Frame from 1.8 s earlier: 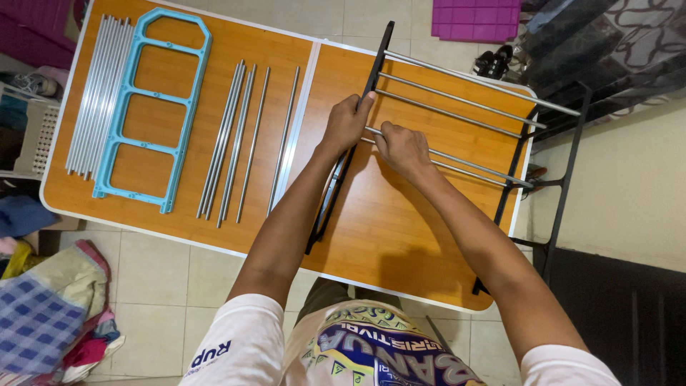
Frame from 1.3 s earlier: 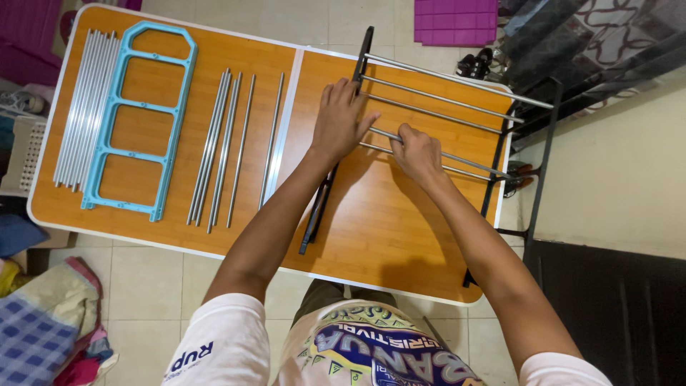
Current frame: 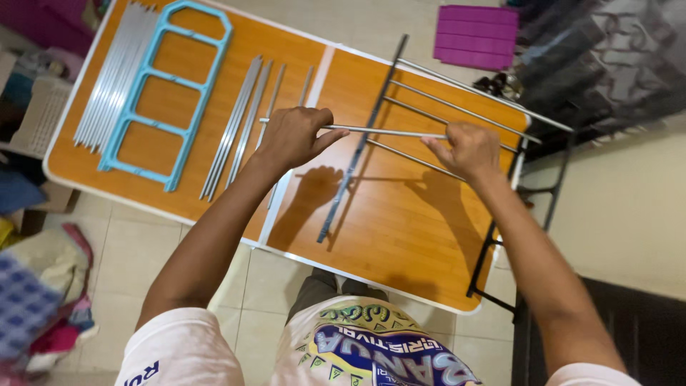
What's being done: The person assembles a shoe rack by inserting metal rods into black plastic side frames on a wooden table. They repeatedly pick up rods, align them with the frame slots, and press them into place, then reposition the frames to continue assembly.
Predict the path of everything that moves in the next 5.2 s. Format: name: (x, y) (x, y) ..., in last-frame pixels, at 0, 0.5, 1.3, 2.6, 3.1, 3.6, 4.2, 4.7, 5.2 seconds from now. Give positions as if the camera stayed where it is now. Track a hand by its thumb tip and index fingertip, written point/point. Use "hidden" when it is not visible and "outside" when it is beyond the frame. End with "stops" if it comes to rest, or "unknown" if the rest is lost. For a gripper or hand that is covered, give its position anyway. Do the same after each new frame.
silver metal rod: (357, 130) (271, 134) (235, 132) (230, 126) hidden hidden hidden hidden hidden
black plastic side frame: (528, 198) (528, 198) (528, 198) (528, 198) (528, 198) (528, 198) (528, 198) (528, 198) (556, 190)
left hand: (347, 134)/(322, 131) (239, 164)/(233, 168) (217, 164)/(218, 171) (224, 164)/(212, 158) (277, 157)/(266, 141) (391, 173)/(383, 149) (444, 180)/(438, 153) (461, 197)/(455, 173) (474, 205)/(468, 186)
right hand: (421, 141)/(456, 148) (311, 104)/(327, 83) (250, 103)/(250, 84) (248, 99)/(246, 72) (371, 119)/(376, 99) (479, 186)/(479, 171) (540, 212)/(540, 196) (577, 144)/(557, 147) (566, 145)/(549, 168)

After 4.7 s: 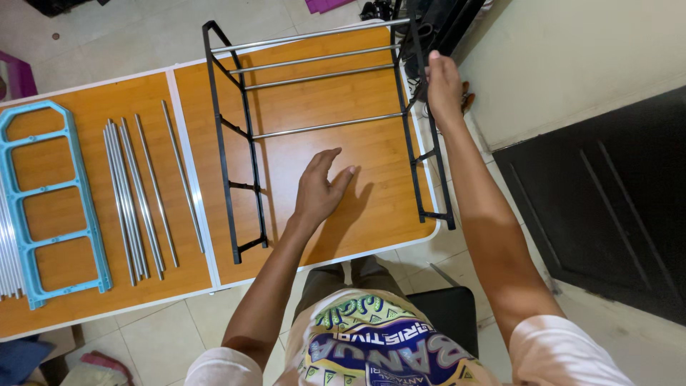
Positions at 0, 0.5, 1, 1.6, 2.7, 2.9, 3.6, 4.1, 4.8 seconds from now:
black plastic side frame: (421, 113) (426, 114) (432, 115) (439, 115) (436, 118) (437, 119) (426, 109) stops
left hand: (353, 168)/(339, 149) (381, 162)/(370, 147) (411, 133)/(403, 124) (419, 122)/(414, 120) (419, 123)/(409, 123) (418, 126)/(409, 123) (397, 126)/(386, 110) (345, 139)/(324, 122) (239, 133)/(214, 125)
right hand: (435, 55)/(427, 65) (428, 61)/(429, 89) (434, 60)/(434, 89) (442, 60)/(442, 87) (443, 62)/(443, 89) (442, 65)/(434, 86) (463, 86)/(457, 80) (457, 100)/(449, 90) (354, 126)/(349, 119)

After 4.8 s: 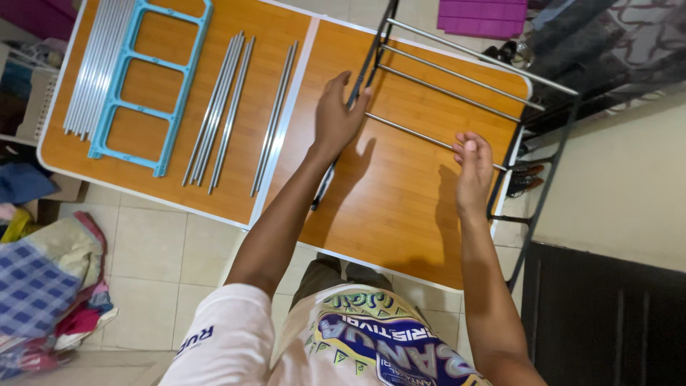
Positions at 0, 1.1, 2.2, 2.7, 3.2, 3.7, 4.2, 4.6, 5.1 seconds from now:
silver metal rod: (433, 140) (428, 144) (421, 137) (435, 142) (437, 137) (438, 124) (425, 112) (414, 110) (317, 105)
black plastic side frame: (355, 102) (336, 108) (328, 107) (329, 111) (358, 120) stops
left hand: (368, 89)/(348, 70) (355, 63)/(350, 88) (349, 65)/(342, 90) (363, 85)/(357, 49) (378, 114)/(371, 114) (396, 106)/(384, 94) (405, 107)/(367, 100) (393, 110)/(355, 108) (295, 119)/(268, 137)
right hand: (472, 144)/(466, 135) (350, 111)/(352, 108) (346, 114)/(347, 109) (368, 119)/(370, 120) (385, 118)/(388, 119) (424, 120)/(437, 130) (450, 128)/(470, 141) (449, 124)/(480, 139) (356, 96)/(384, 84)

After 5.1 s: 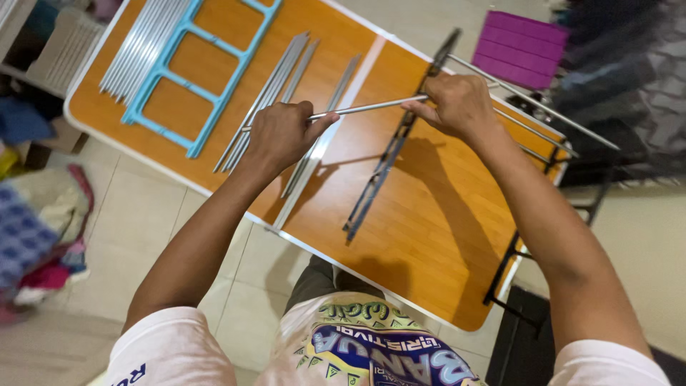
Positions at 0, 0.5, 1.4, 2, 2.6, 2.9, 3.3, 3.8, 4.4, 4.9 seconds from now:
silver metal rod: (361, 108) (288, 115) (278, 115) (269, 107) hidden hidden hidden hidden hidden hidden
silver metal rod: (533, 102) (533, 102) (533, 102) (533, 102) (533, 102) (533, 102) (533, 102) (533, 102) (506, 89) (497, 92)
left hand: (337, 119)/(304, 132) (264, 146)/(254, 154) (260, 152)/(258, 152) (270, 128)/(257, 117) (404, 137)/(399, 112) (474, 157)/(473, 128) (510, 151)/(513, 121) (546, 137)/(552, 107) (589, 134)/(575, 124) (607, 146)/(599, 138)
right hand: (403, 107)/(434, 101) (320, 91)/(330, 76) (298, 95)/(302, 74) (294, 77)/(302, 52) (488, 155)/(500, 145) (549, 195)/(560, 187) (603, 192)/(609, 184) (641, 117)/(638, 119) (625, 118)/(598, 138) (621, 120)/(594, 133)

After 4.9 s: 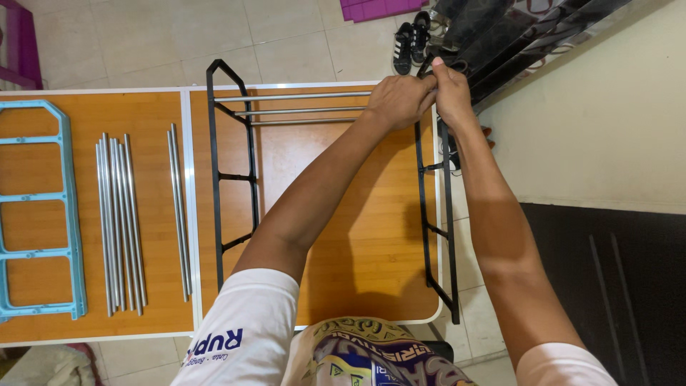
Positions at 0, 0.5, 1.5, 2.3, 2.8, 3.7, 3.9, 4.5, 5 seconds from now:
silver metal rod: (325, 95) (325, 95) (330, 89) (338, 88) (338, 88) (343, 87) (341, 88) (355, 81) (363, 84)
black plastic side frame: (235, 180) (235, 180) (235, 180) (235, 180) (227, 198) (217, 199) (215, 200) (211, 200) (200, 209)
black plastic side frame: (435, 177) (435, 176) (435, 169) (403, 173) stops
left hand: (436, 93)/(429, 89) (439, 95)/(424, 91) (410, 92)/(400, 68) (252, 112)/(214, 89) (216, 111)/(219, 122) (214, 113)/(224, 129) (213, 115)/(225, 130) (215, 115)/(223, 129) (237, 112)/(230, 104)
right hand: (438, 60)/(427, 83) (442, 58)/(437, 85) (455, 63)/(441, 67) (378, 88)/(386, 72) (268, 96)/(274, 76) (214, 110)/(234, 107) (210, 111)/(236, 110) (219, 118)/(258, 110) (259, 104)/(262, 103)

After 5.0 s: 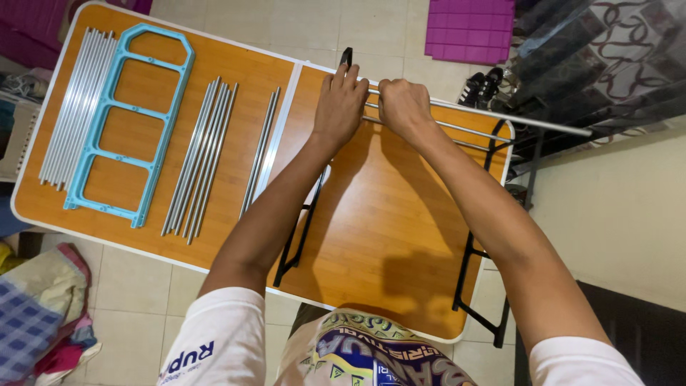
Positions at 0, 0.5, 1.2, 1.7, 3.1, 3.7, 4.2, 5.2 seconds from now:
silver metal rod: (473, 109) (452, 112) (436, 131) (370, 118) (259, 175) (253, 180) (249, 152) (249, 152)
black plastic side frame: (318, 174) (339, 172) stops
left hand: (365, 95)/(362, 86) (352, 86)/(345, 77) (405, 126)/(371, 121) (325, 135)/(291, 138) (244, 215)/(243, 215) (245, 217)/(241, 215) (255, 188)/(243, 179) (461, 171)/(454, 146)
right hand: (385, 95)/(387, 94) (450, 117)/(479, 131) (475, 149)/(510, 169) (404, 123)/(442, 120) (269, 152)/(276, 137) (263, 148)/(266, 130) (283, 115)/(291, 99) (577, 202)/(575, 189)

